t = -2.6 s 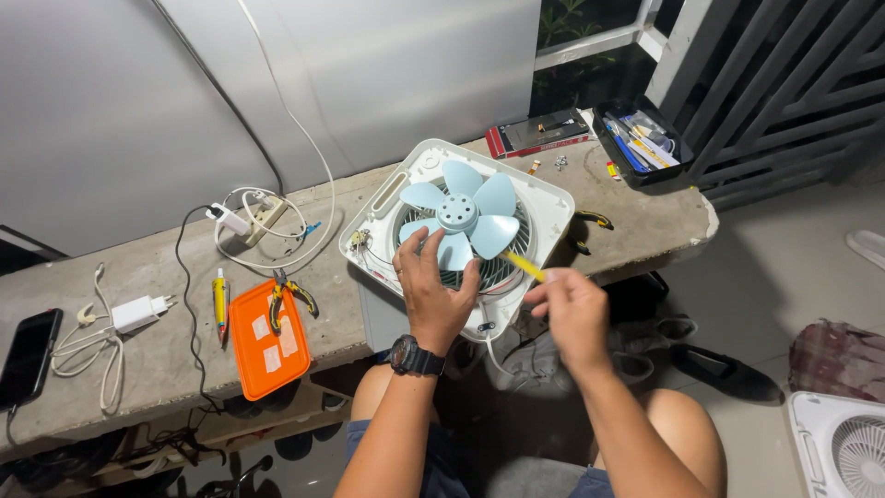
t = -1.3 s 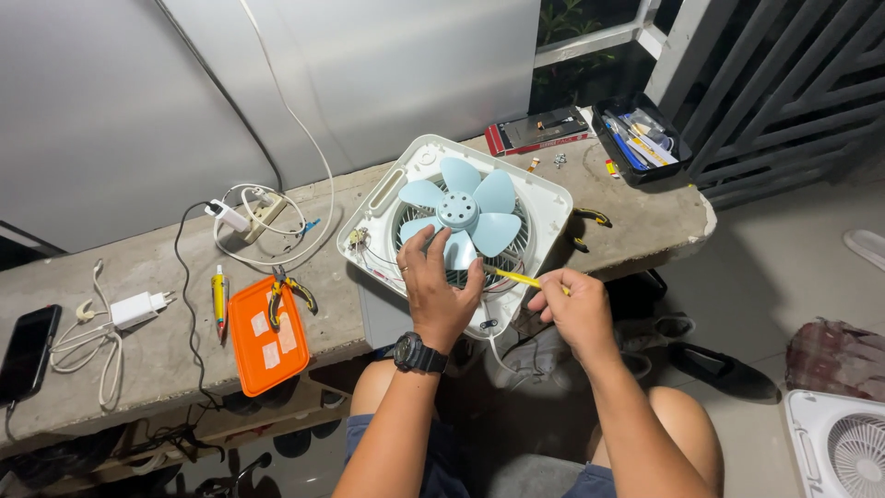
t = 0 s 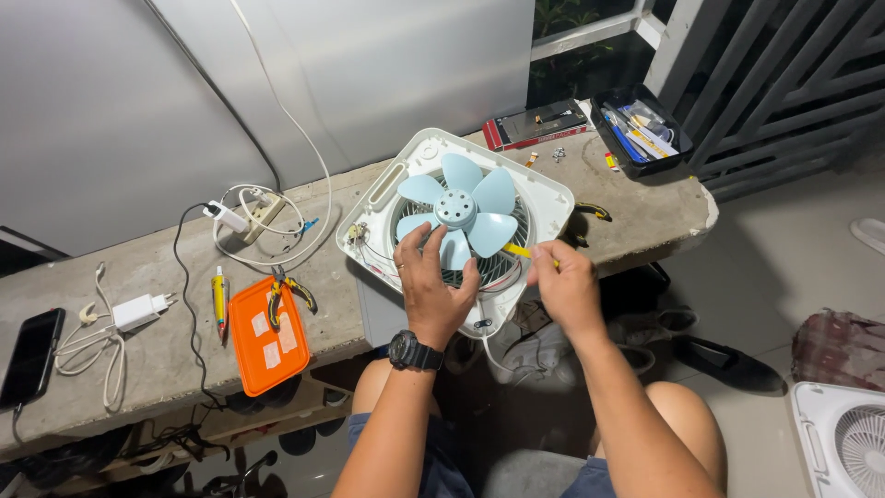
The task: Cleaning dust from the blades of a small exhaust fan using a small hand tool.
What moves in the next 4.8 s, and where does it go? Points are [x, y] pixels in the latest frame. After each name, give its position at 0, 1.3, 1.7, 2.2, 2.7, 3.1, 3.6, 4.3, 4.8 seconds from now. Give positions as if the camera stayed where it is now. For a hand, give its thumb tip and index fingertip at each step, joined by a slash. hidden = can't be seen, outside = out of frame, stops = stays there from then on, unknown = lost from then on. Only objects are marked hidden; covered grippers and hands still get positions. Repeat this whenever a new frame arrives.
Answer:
small yellow brush: [523, 252] [525, 260] [537, 255] [566, 231] [524, 257] [517, 254] [521, 248] [520, 245] [513, 233]
left hand: [471, 261]/[445, 227] [470, 262]/[445, 226] [477, 260]/[446, 228] [463, 262]/[441, 230] [462, 263]/[444, 228] [457, 264]/[443, 227] [449, 265]/[438, 226] [438, 267]/[431, 226] [434, 260]/[422, 226]
right hand: [540, 249]/[529, 269] [552, 262]/[534, 268] [564, 262]/[548, 256] [595, 242]/[582, 235] [543, 255]/[530, 255] [536, 250]/[519, 250] [544, 247]/[527, 243] [558, 243]/[541, 238] [547, 248]/[534, 235]

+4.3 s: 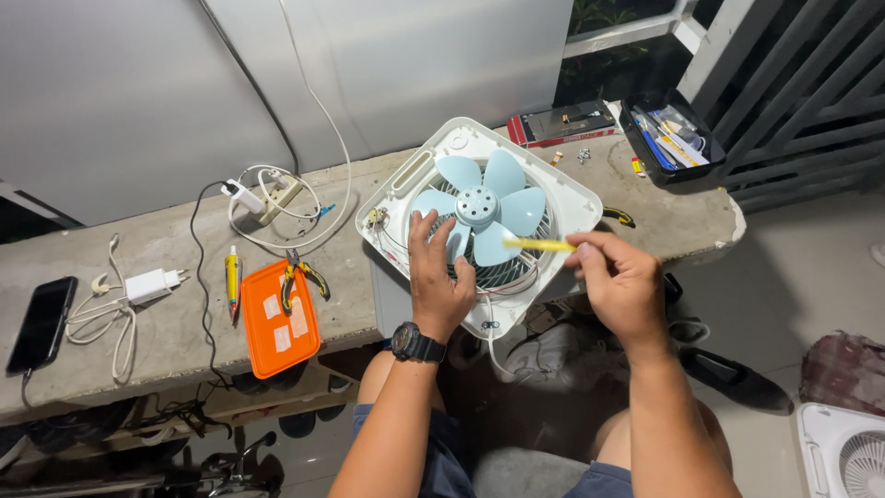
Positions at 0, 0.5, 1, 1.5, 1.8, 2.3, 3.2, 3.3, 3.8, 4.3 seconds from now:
small yellow brush: [543, 245] [535, 233] [518, 253] [527, 245] [554, 218] [511, 243] [527, 257] [552, 240] [565, 233] [557, 260]
left hand: [456, 262]/[453, 220] [452, 255]/[443, 219] [455, 253]/[445, 219] [505, 267]/[461, 220] [499, 267]/[462, 222] [483, 269]/[462, 221] [478, 264]/[455, 221] stops
right hand: [583, 245]/[566, 240] [570, 250]/[557, 236] [555, 265]/[541, 254] [561, 258]/[549, 247] [591, 233]/[577, 225] [543, 245]/[528, 242] [539, 266]/[538, 254] [570, 256]/[573, 244] [587, 249]/[591, 236] [572, 270]/[577, 259]

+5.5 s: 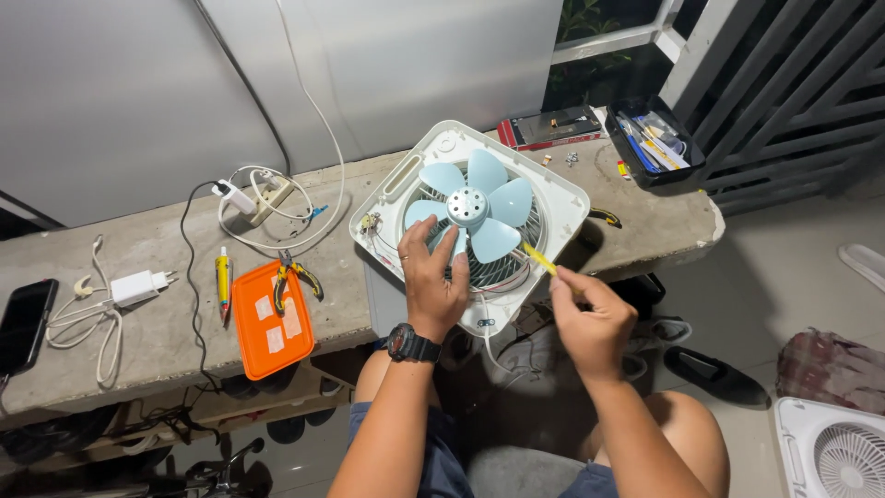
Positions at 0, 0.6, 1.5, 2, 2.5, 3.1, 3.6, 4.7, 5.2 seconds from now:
small yellow brush: [542, 260] [571, 252] [534, 264] [534, 257] [557, 230] [506, 243] [570, 229] [509, 249] [504, 238]
left hand: [460, 254]/[455, 227] [466, 254]/[456, 228] [469, 254]/[457, 229] [471, 256]/[459, 230] [473, 258]/[460, 231] [470, 258]/[450, 219] [449, 256]/[432, 215] [493, 258]/[423, 206] [482, 262]/[426, 207]
right hand: [560, 279]/[557, 270] [590, 274]/[592, 264] [564, 282]/[557, 273] [565, 275]/[555, 268] [584, 251]/[577, 241] [532, 252]/[530, 247] [604, 248]/[601, 240] [535, 252]/[529, 246] [536, 243]/[527, 240]

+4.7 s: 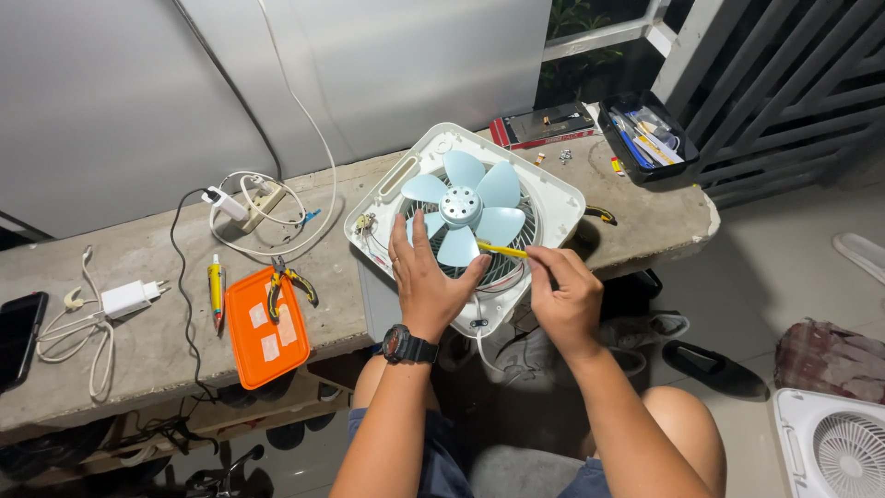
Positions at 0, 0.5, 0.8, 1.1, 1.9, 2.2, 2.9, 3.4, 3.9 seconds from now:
small yellow brush: [505, 250] [498, 239] [514, 244] [526, 235] [496, 278] [552, 243] [493, 272] [546, 256] [518, 272]
left hand: [488, 260]/[417, 209] [477, 264]/[420, 209] stops
right hand: [531, 253]/[524, 247] [531, 244]/[522, 241] [548, 249]/[536, 249] [561, 247]/[551, 245] [522, 286]/[512, 283] [580, 266]/[570, 258] [514, 282]/[504, 275] [571, 269]/[563, 261] [534, 280]/[530, 273]

